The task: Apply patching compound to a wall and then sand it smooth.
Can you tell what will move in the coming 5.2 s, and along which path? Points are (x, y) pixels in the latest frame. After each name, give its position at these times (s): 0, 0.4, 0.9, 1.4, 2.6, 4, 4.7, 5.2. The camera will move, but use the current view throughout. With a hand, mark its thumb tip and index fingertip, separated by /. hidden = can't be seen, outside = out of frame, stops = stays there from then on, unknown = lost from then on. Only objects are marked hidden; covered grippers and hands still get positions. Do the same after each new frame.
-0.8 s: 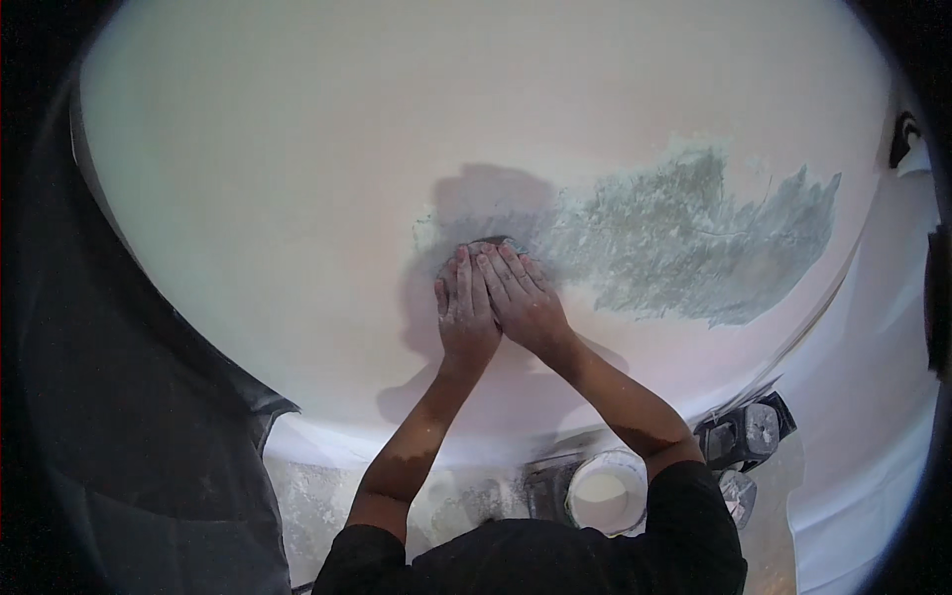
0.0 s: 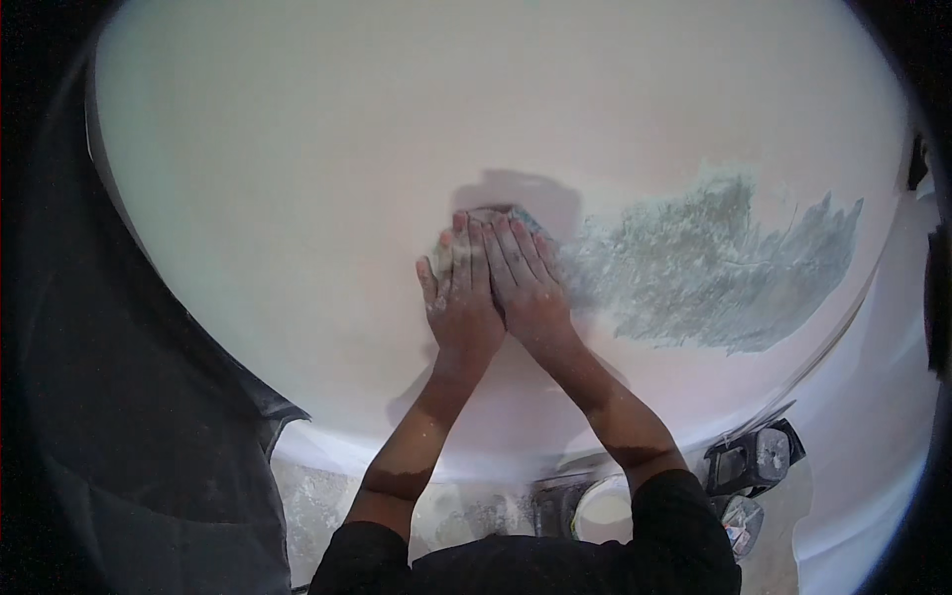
dusty sanding pad: (495, 234) (499, 233) (492, 291) (490, 238) (497, 248) (596, 242) (512, 237) (461, 277)
left hand: (488, 278)/(475, 236) (489, 282)/(478, 240) (487, 311)/(481, 276) (488, 275)/(471, 228) (506, 278)/(494, 238) (582, 281)/(587, 244) (502, 279)/(505, 234) (468, 303)/(447, 264)
right hand: (496, 283)/(489, 239) (499, 277)/(496, 233) (496, 318)/(495, 279) (495, 278)/(492, 235) (512, 294)/(513, 248) (590, 286)/(603, 248) (520, 292)/(525, 254) (478, 319)/(473, 279)

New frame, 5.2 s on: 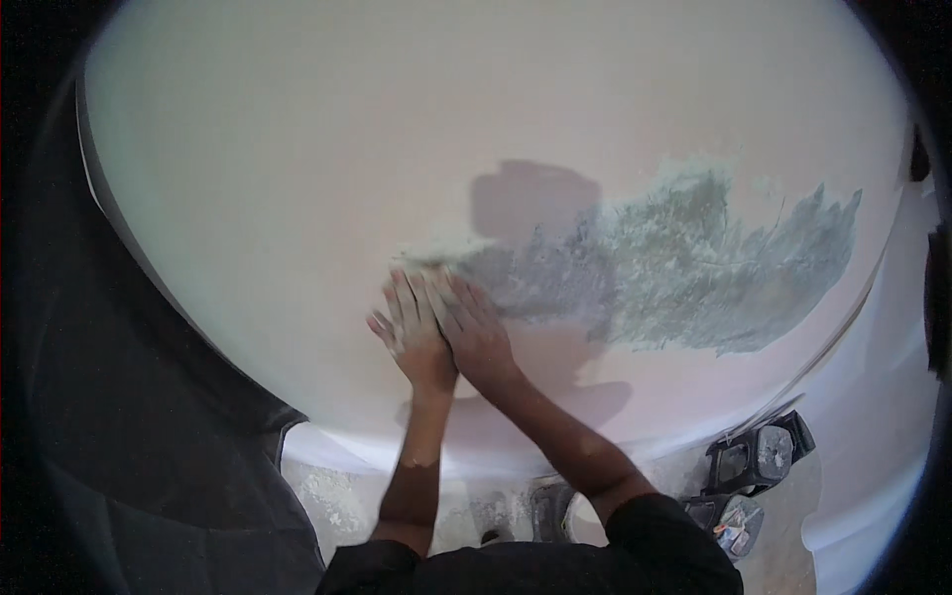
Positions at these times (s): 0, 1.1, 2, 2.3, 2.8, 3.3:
dusty sanding pad: (425, 286) (527, 263) (558, 291) (575, 311) (641, 252) (664, 198)
left hand: (435, 310)/(412, 274) (525, 291)/(517, 254) (556, 309)/(561, 276) (578, 325)/(583, 291) (635, 282)/(644, 244) (656, 241)/(664, 193)
right hand: (442, 327)/(434, 289) (535, 303)/(540, 265) (570, 326)/(573, 293) (581, 343)/(586, 311) (643, 293)/(654, 256) (666, 254)/(678, 210)

